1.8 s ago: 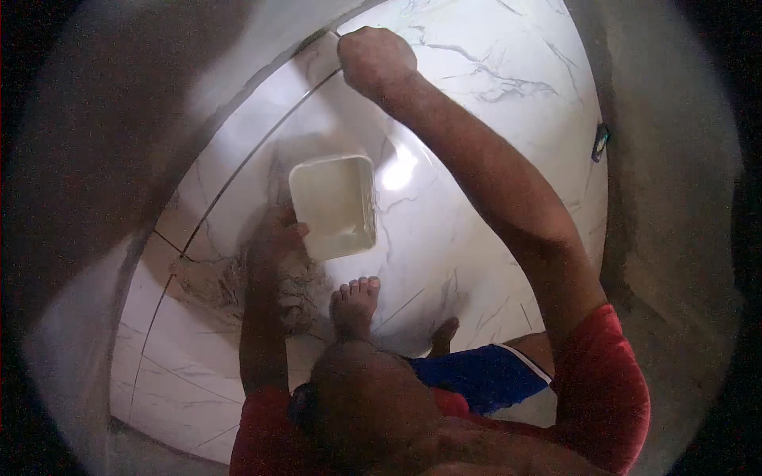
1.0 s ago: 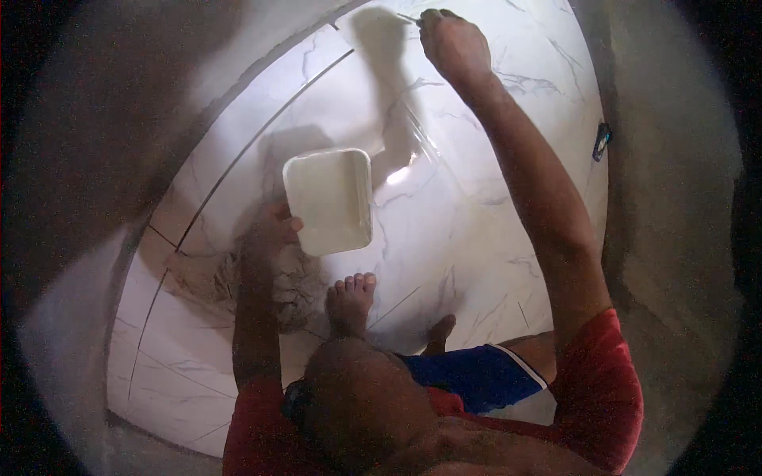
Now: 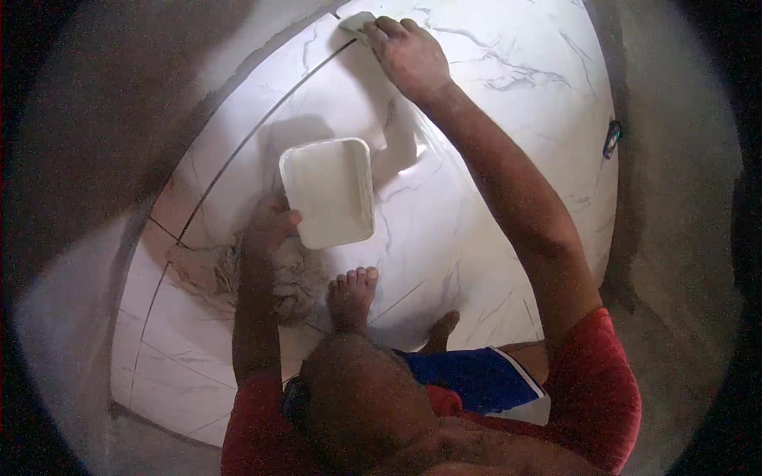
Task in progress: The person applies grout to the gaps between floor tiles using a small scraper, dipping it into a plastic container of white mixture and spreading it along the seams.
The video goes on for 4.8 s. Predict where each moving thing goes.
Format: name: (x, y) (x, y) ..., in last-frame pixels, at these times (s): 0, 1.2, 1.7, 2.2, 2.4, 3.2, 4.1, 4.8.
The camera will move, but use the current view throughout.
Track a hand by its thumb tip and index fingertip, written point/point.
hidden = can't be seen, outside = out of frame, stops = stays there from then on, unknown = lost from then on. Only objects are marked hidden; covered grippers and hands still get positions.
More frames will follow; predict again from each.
small scraper: (360, 25) (417, 38) (441, 111) (393, 67) (381, 55) (383, 36) (369, 37) (380, 38)
right hand: (377, 47)/(372, 27) (431, 41)/(438, 42) (455, 120)/(458, 116) (409, 78)/(416, 76) (398, 64)/(407, 61) (399, 39)/(408, 30) (410, 44)/(406, 33) (408, 36)/(402, 27)

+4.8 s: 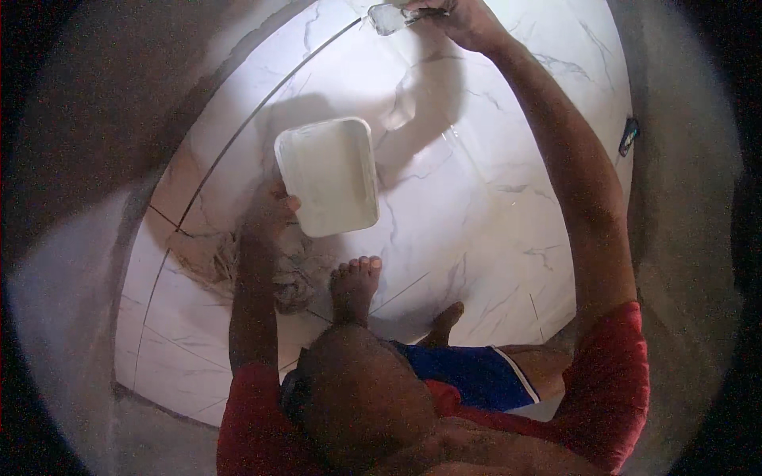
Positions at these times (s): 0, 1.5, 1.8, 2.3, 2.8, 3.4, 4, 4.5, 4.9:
white rectangular plastic container: (327, 176) (316, 133) (317, 134) (316, 135) (315, 135) (315, 136) (312, 135) (306, 131) (308, 126)
small scraper: (392, 17) (386, 11) (381, 15) (380, 22) (384, 24) (396, 41) (414, 53) (442, 105) (460, 130)
left hand: (296, 201)/(309, 178) (300, 172)/(287, 145) (304, 175)/(294, 148) (305, 177)/(289, 151) (306, 178)/(290, 147) (302, 177)/(288, 151) (302, 176)/(286, 154) (297, 170)/(276, 146) (296, 165)/(280, 139)
right hand: (423, 17)/(416, 7) (411, 28)/(418, 19) (406, 34)/(409, 24) (410, 45)/(410, 32) (414, 46)/(413, 33) (427, 66)/(412, 47) (437, 74)/(426, 57) (464, 126)/(455, 111) (414, 29)/(420, 30)

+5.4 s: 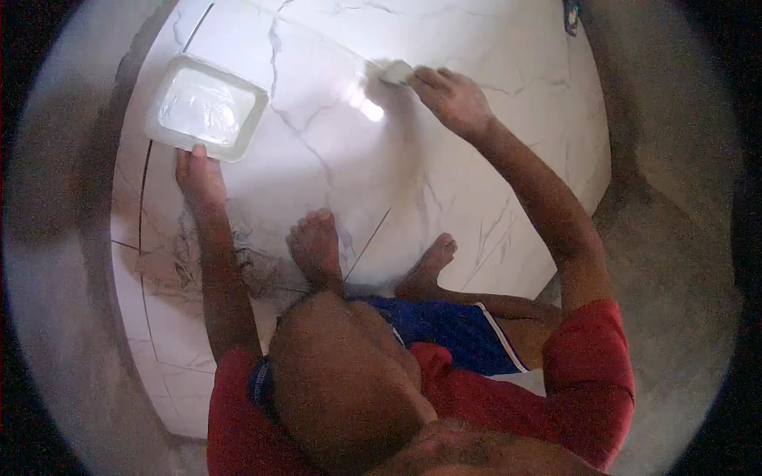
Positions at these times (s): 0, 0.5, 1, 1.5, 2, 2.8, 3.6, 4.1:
white rectangular plastic container: (206, 108) (196, 111) (194, 112) (192, 115) (207, 119) (191, 113) (186, 112) (178, 117)
small scraper: (396, 73) (352, 32) (367, 65) (384, 65) (395, 75) (411, 90) (433, 102) (422, 116)
left hand: (196, 151)/(189, 129) (190, 147)/(182, 125) (186, 148)/(179, 129) (189, 149)/(185, 137) (198, 155)/(188, 132) (178, 151)/(181, 139) (178, 145)/(179, 129) (172, 148)/(178, 131)
right hand: (427, 99)/(412, 84) (383, 45)/(376, 33) (392, 83)/(382, 71) (408, 83)/(402, 70) (264, 12)/(262, 10) (434, 115)/(425, 98) (449, 126)/(445, 112) (438, 146)/(434, 129)

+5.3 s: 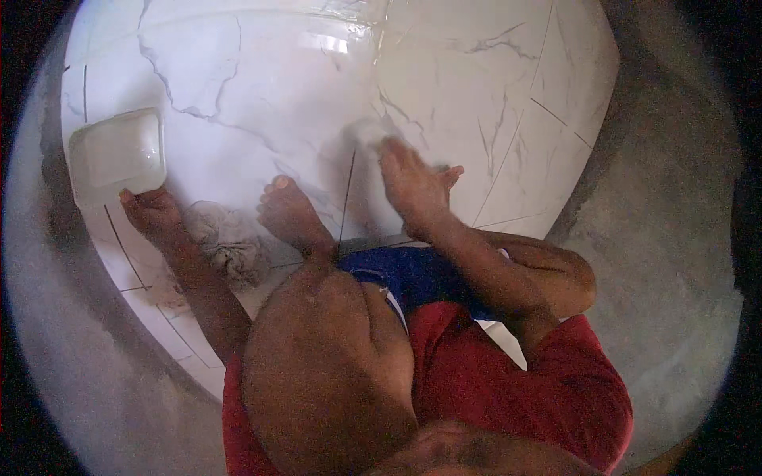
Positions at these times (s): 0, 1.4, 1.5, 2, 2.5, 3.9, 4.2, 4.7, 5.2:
small scraper: (371, 133) (377, 125) (367, 143) (362, 149) (395, 98) (368, 120) (368, 96) (365, 178) (384, 107)
right hand: (388, 172)/(383, 147) (386, 156)/(389, 134) (377, 180)/(378, 158) (377, 189)/(375, 161) (408, 120)/(416, 100) (388, 149)/(390, 129) (387, 131)/(383, 105) (382, 213)/(377, 186) (430, 72)/(436, 69)

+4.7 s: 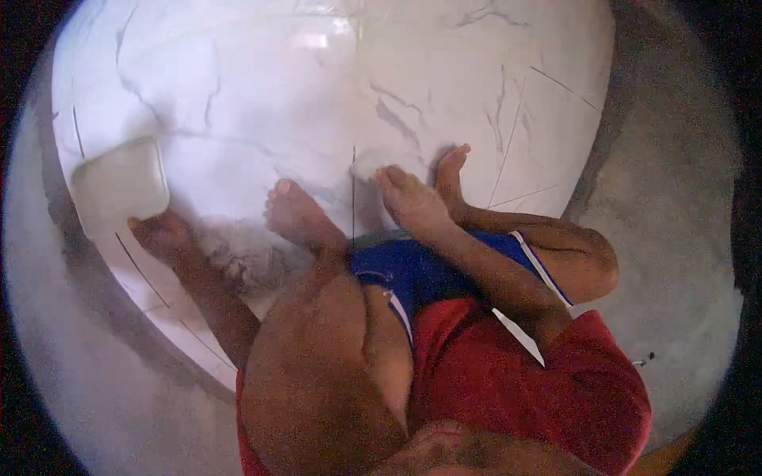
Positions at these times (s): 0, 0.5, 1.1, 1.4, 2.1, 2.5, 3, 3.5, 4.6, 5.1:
small scraper: (369, 169) (378, 96) (391, 6) (418, 24) (423, 18) (491, 44) (499, 50) (507, 56) (459, 36) (483, 41)
left hand: (134, 222)/(136, 204) (135, 216)/(135, 201) (129, 219)/(126, 200) (126, 224)/(127, 198) (122, 245)/(120, 204) (33, 273)/(33, 213) unknown
right hand: (391, 202)/(382, 176) (418, 54)/(423, 51) (411, 12)/(416, 7) (439, 42)/(437, 30) (441, 38)/(438, 28) (503, 62)/(500, 51) (396, 33)/(395, 33) (516, 78)/(514, 64) (478, 47)/(469, 35) (500, 45)/(493, 38)

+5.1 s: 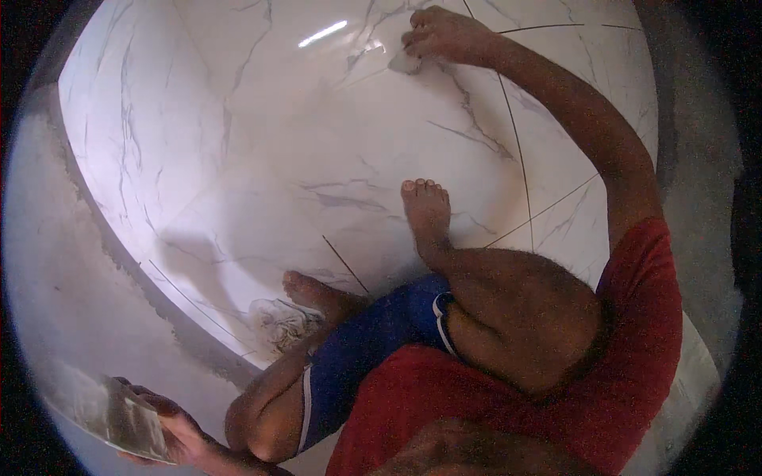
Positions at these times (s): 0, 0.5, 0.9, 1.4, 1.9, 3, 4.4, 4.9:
white rectangular plastic container: (107, 414) (117, 417) (124, 420) (101, 386) (176, 233) (332, 103) (185, 211) (199, 200)
small scraper: (405, 61) (383, 48) (417, 52) (480, 54) (458, 28) (343, 89) (204, 181) (194, 170)
right hand: (428, 50)/(414, 48) (410, 55)/(404, 45) (437, 66)/(434, 50) (501, 72)/(495, 57) (485, 40)/(480, 35) (379, 95)/(356, 75) (209, 167)/(217, 151) (198, 147)/(212, 146)

